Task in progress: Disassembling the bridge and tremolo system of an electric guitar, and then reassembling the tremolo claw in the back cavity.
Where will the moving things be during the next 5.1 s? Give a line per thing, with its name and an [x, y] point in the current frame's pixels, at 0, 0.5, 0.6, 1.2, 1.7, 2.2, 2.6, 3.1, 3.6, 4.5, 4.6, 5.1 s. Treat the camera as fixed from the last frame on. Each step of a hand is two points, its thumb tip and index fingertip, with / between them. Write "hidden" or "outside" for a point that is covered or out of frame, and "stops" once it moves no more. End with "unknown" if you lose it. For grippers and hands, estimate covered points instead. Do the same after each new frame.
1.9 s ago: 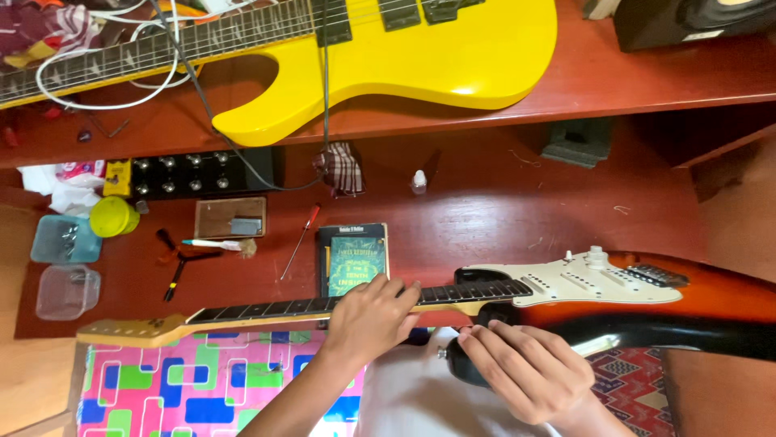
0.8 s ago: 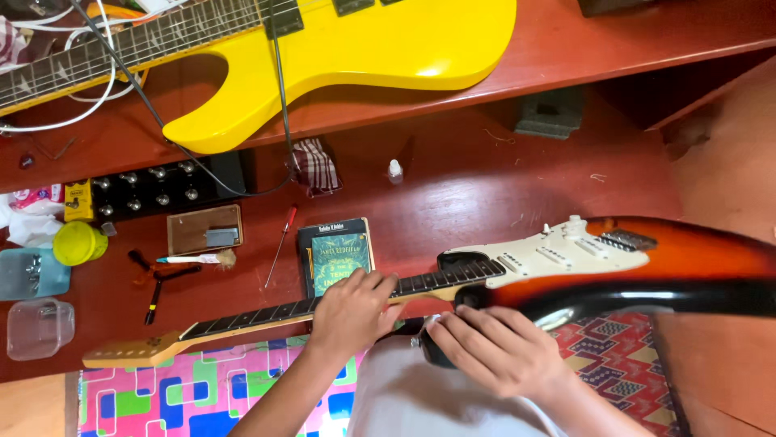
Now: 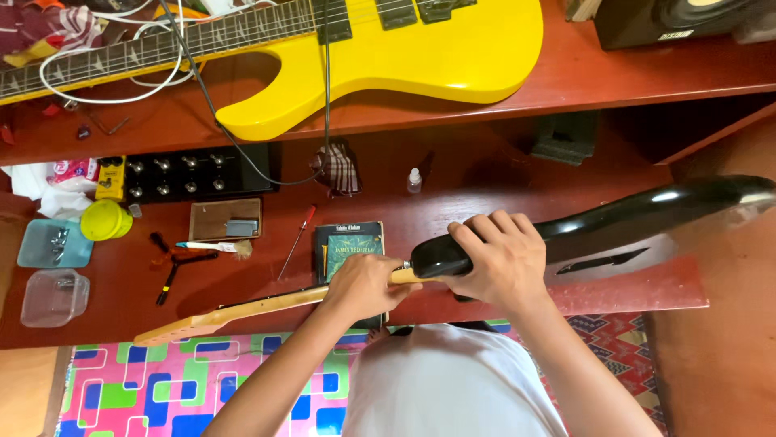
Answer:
sunburst electric guitar with black back: [485, 269] [483, 279] [483, 277] [473, 261] [459, 273] [456, 276] [469, 279] [460, 268] stops
grey metal tremolo block: [241, 227] [241, 227] [241, 227] [241, 227] [241, 227] [241, 227] [241, 227] [242, 231] [224, 242] [529, 268] [569, 268] [580, 255]
left hand: [410, 287]/[394, 285] [412, 295]/[396, 282] [413, 298]/[394, 286] [423, 284]/[389, 268] [419, 286]/[385, 273] [402, 290]/[372, 266] [386, 284]/[364, 269] [215, 285]/[215, 283] [182, 255]/[153, 227] [539, 281]/[541, 272] [582, 277]/[581, 271] [538, 270]/[537, 260]
right hand: [446, 259]/[451, 228] [442, 249]/[449, 215] [437, 244]/[445, 212] [430, 215]/[439, 199] [419, 226]/[429, 210] [418, 224]/[426, 209] [418, 237]/[430, 197] [245, 246]/[258, 232] [235, 245]/[227, 233] [545, 304]/[543, 268] [576, 303]/[578, 265] [589, 265]/[584, 256]

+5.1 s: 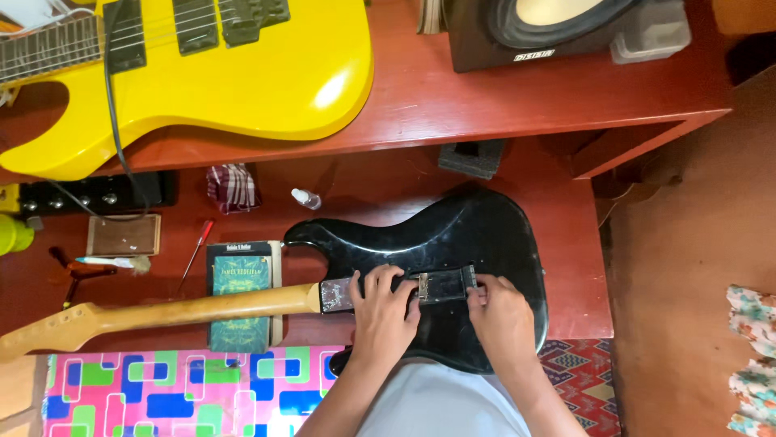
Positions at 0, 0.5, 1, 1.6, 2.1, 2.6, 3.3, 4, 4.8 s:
left hand: [414, 300]/[414, 288] [420, 300]/[414, 279] [418, 298]/[417, 280] [417, 298]/[417, 278] [414, 292]/[417, 279] [418, 297]/[415, 277] [386, 331]/[391, 323] [78, 349]/[84, 341] outside
right hand: [475, 292]/[474, 280] [467, 291]/[471, 276] [479, 288]/[476, 284] [468, 290]/[478, 296] [472, 289]/[483, 295] [481, 298]/[489, 306] [419, 342]/[419, 340] [113, 359]/[123, 350] outside

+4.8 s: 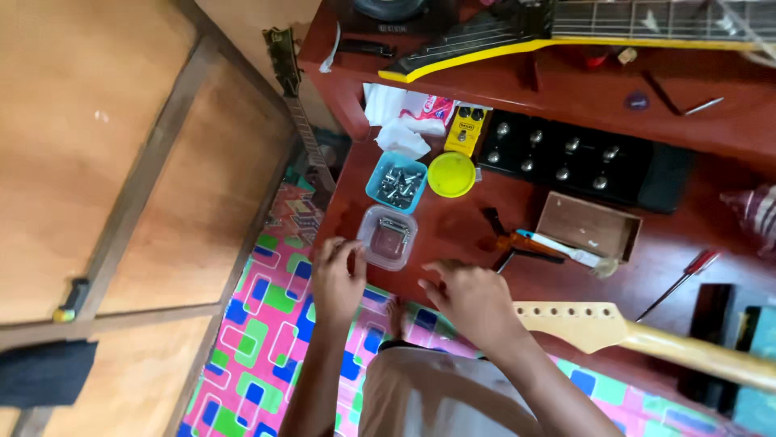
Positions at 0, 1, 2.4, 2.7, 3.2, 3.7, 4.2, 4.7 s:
left hand: [358, 253]/[360, 247] [361, 253]/[366, 247] [401, 263]/[429, 260] [606, 378]/[625, 385] outside outside outside outside
right hand: [426, 287]/[431, 275] [391, 245]/[396, 242] [402, 284]/[397, 273] [579, 387]/[569, 367] outside outside outside outside

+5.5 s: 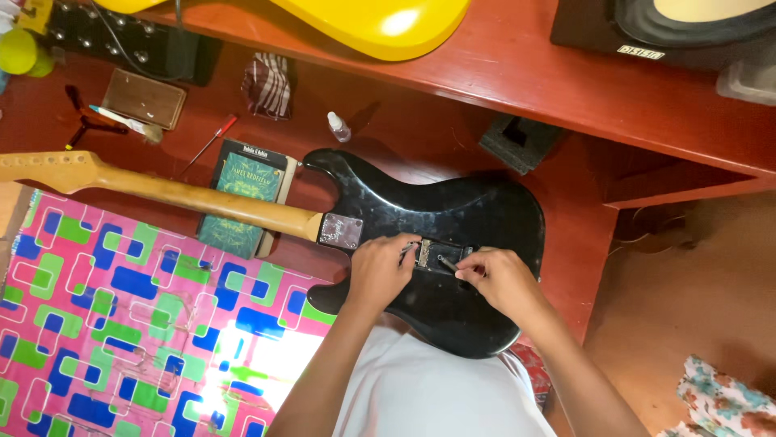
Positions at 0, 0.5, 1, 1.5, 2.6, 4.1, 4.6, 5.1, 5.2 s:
metal tremolo spring: hidden hidden hidden hidden hidden [485, 232] [457, 244] [439, 258] [439, 257]
metal tremolo spring: hidden hidden hidden hidden hidden [430, 251] [419, 240] [424, 258] hidden
left hand: [412, 249]/[418, 243] [412, 255]/[419, 248] [413, 257]/[418, 249] [412, 259]/[416, 248] [413, 259]/[415, 243] [448, 243]/[471, 244] [448, 245]/[451, 234] [436, 261]/[437, 253] [432, 258]/[436, 252]
right hand: [466, 276]/[458, 272] [454, 274]/[452, 272] [453, 274]/[447, 273] [452, 277]/[447, 274] [463, 283]/[471, 255] [492, 235]/[483, 217] [459, 257]/[466, 220] [455, 267]/[443, 234] [454, 266]/[441, 233]

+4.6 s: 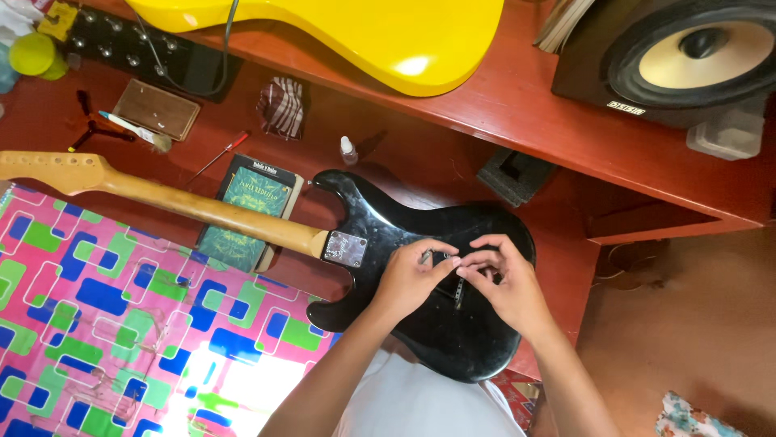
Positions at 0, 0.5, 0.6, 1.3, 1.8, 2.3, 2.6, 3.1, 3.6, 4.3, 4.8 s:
metal tremolo spring: [461, 263] [443, 276] [442, 276] [438, 278] [439, 282] stops
metal tremolo spring: [426, 257] [427, 276] hidden hidden hidden hidden [441, 288] [486, 261] [460, 259] [447, 268] [451, 273]
left hand: [454, 264]/[456, 253] [438, 280]/[439, 273] [434, 277]/[437, 272] [411, 264]/[415, 262] [412, 276]/[414, 272] [410, 262]/[412, 268] [443, 256]/[463, 257] [481, 281]/[486, 260] [451, 264]/[458, 250] [437, 269]/[440, 268] [436, 277]/[436, 272]
right hand: [461, 276]/[470, 242] [456, 286]/[446, 254] [455, 285]/[443, 253] [452, 285]/[440, 255] [450, 290]/[445, 277] [463, 292]/[469, 277] [448, 312]/[446, 288] [485, 260]/[479, 252] [467, 271]/[471, 253] [454, 273]/[448, 271] [483, 265]/[476, 257]

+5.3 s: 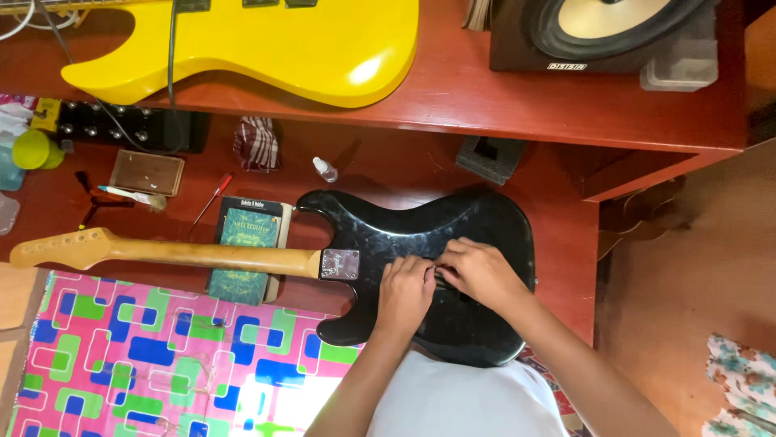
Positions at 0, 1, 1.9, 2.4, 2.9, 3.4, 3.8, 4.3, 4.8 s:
red-handled screwdriver: [210, 203] [210, 203] [210, 203] [210, 203] [210, 203] [219, 189] [218, 206] [465, 308] [482, 296]
left hand: [431, 272]/[432, 268] [409, 274]/[415, 270] [431, 278]/[431, 281] [261, 223]/[274, 226] [193, 187]/[196, 184] [223, 195]/[220, 185] [225, 212]/[225, 193] [451, 312]/[466, 306] [431, 272]/[429, 280]
right hand: [443, 273]/[440, 269] [466, 273]/[463, 267] [448, 288]/[450, 267] [446, 288]/[454, 269] [427, 286]/[430, 269] [423, 283]/[430, 268] [425, 282]/[426, 266] [462, 309]/[444, 303] [489, 289]/[483, 289]

